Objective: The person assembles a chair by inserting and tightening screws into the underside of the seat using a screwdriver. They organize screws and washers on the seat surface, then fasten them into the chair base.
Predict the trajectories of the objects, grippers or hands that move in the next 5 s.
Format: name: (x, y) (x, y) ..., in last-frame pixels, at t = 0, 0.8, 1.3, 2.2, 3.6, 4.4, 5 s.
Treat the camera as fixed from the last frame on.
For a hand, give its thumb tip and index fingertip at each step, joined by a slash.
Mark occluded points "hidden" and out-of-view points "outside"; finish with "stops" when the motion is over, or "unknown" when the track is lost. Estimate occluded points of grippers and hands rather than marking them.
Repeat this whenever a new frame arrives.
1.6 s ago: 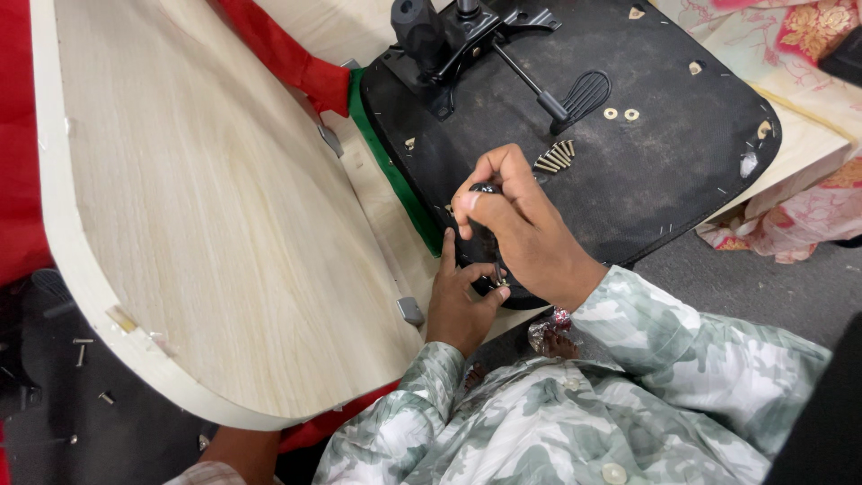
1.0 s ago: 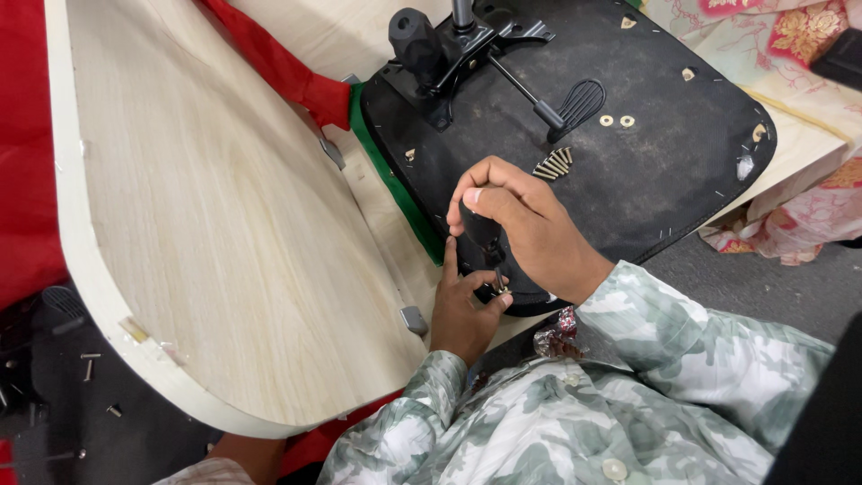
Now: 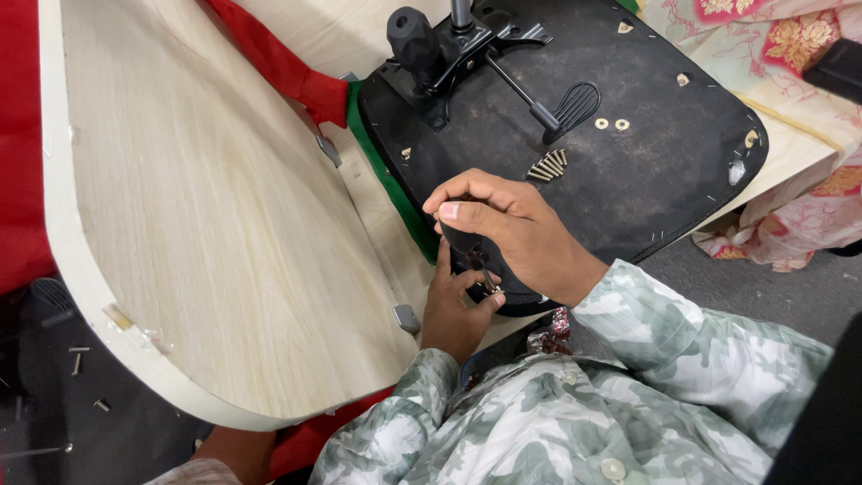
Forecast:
black-handled screwdriver: (473, 249) (491, 237) (479, 245) (480, 244) (477, 250) (474, 251) (486, 246)
right hand: (452, 211)/(435, 215) (484, 173)/(464, 197) (465, 205)/(444, 207) (470, 184)/(453, 202) (457, 202)/(444, 208) (464, 214)/(445, 213) (481, 190)/(461, 207)

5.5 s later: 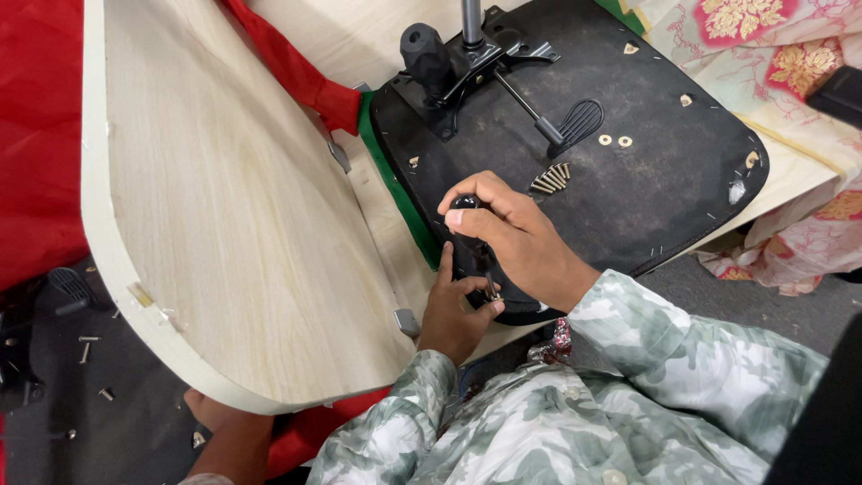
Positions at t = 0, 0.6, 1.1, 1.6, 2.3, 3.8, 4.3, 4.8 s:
black-handled screwdriver: (478, 248) (479, 250) (485, 250) (477, 257) (491, 256) (473, 269) (486, 260) (491, 253)
right hand: (459, 216)/(448, 214) (487, 214)/(454, 225) (471, 205)/(461, 225) (452, 220)/(438, 217) (487, 207)/(473, 210) (451, 241)/(436, 246) (474, 211)/(450, 238) (478, 208)/(466, 219)

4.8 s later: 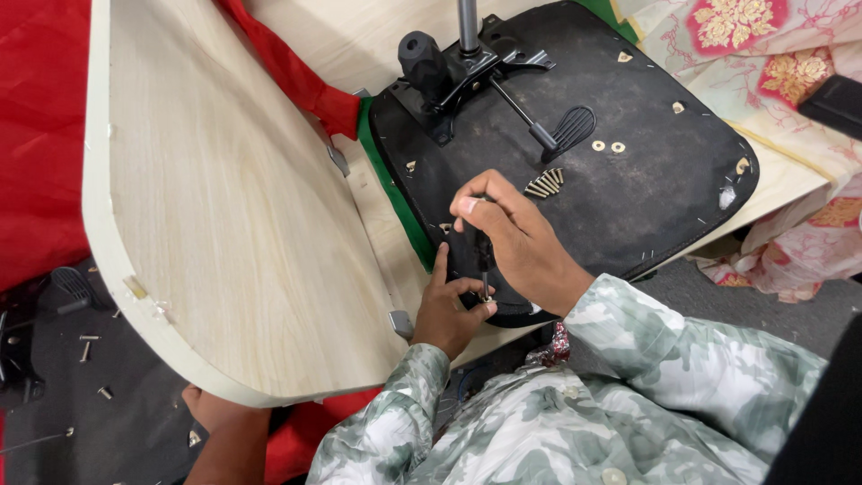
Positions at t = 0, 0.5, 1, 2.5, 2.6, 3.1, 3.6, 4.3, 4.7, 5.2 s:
black-handled screwdriver: (481, 248) (465, 256) (475, 250) (474, 250) (477, 247) (469, 248) (475, 245) stops
right hand: (469, 204)/(457, 215) (454, 215)/(435, 224) (458, 208)/(453, 211) (458, 206)/(443, 218) (468, 198)/(458, 212) (450, 215)/(445, 210) (468, 210)/(445, 219) (452, 212)/(441, 211) (465, 201)/(444, 223) (460, 210)/(460, 203)

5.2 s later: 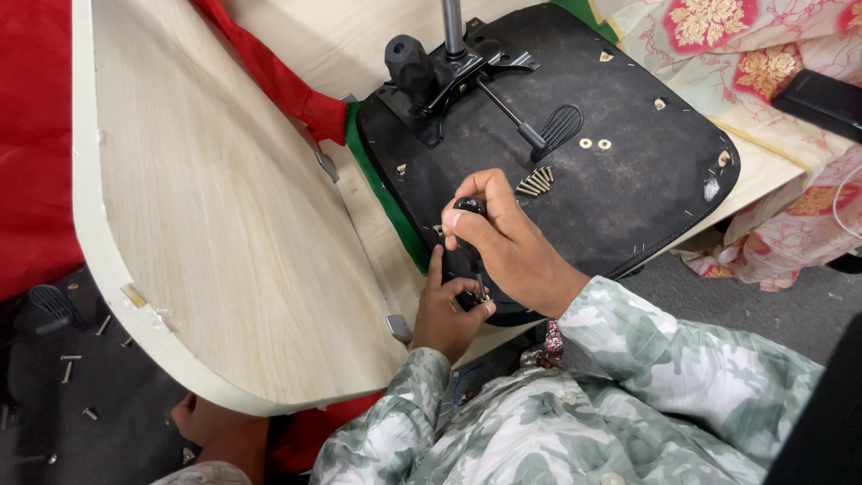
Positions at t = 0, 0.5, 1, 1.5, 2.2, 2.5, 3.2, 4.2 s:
black-handled screwdriver: (473, 251) (478, 250) (481, 250) (470, 253) (464, 251) (477, 248) (484, 242) (463, 267)
left hand: (491, 309)/(481, 297) (489, 312)/(476, 301) (491, 306)/(478, 297) (492, 306)/(480, 296) (492, 304)/(478, 294) (496, 303)/(485, 288) (499, 300)/(493, 291) (496, 299)/(490, 281)
right hand: (456, 214)/(456, 207) (478, 213)/(462, 214) (476, 202)/(458, 219) (454, 215)/(435, 221) (447, 218)/(429, 219) (446, 217)/(446, 213) (469, 200)/(450, 216) (445, 229)/(428, 241)

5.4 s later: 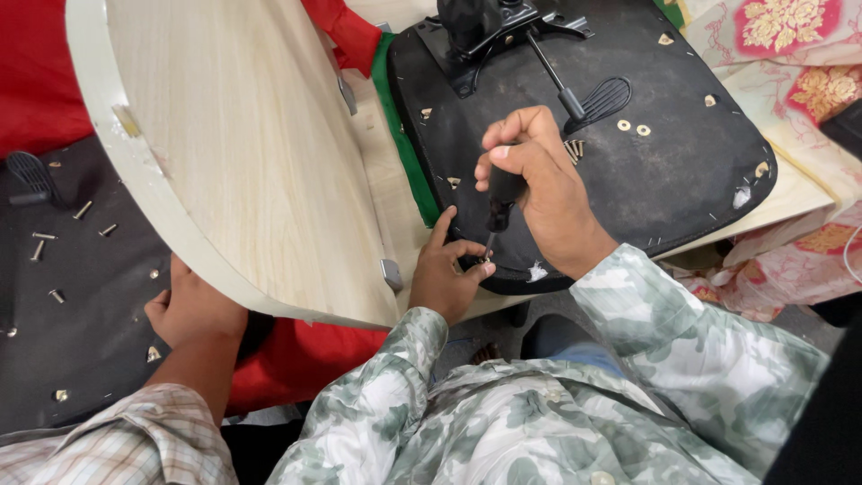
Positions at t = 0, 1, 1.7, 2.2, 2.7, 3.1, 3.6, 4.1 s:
right hand: (507, 153)/(504, 139) (494, 157)/(466, 158) (504, 157)/(473, 144) (532, 143)/(487, 151) (494, 145)/(469, 155) (490, 154)/(478, 162) (511, 120)/(491, 136) (527, 136)/(501, 140)

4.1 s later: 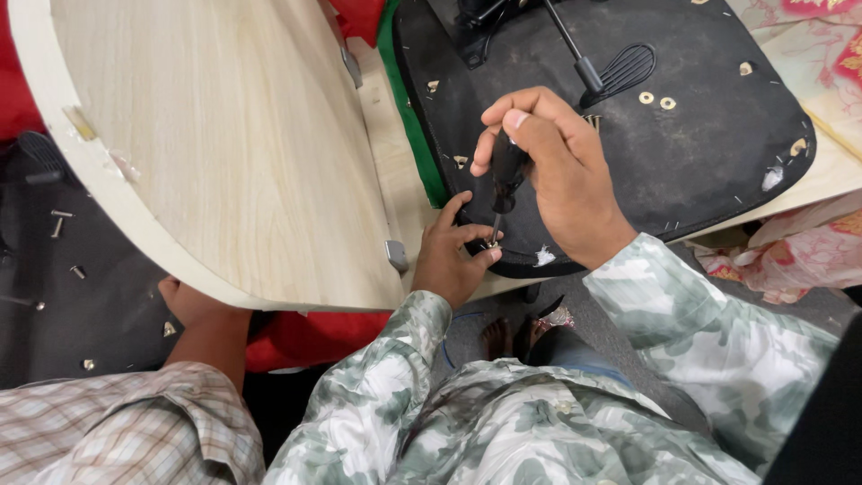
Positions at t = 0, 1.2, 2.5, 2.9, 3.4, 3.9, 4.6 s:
black-handled screwdriver: (505, 186) (512, 171) (519, 152) (510, 162) (507, 172) (513, 169) (532, 158)
left hand: (497, 258)/(496, 237) (509, 246)/(495, 235) (506, 251)/(495, 236) (500, 261)/(497, 240) (502, 258)/(494, 238) (505, 253)/(491, 240) (510, 255)/(495, 243)
right hand: (519, 121)/(492, 125) (500, 127)/(478, 138) (512, 93)/(486, 108) (493, 105)/(488, 119) (502, 112)/(472, 134) (505, 128)/(480, 135) (547, 97)/(513, 107)

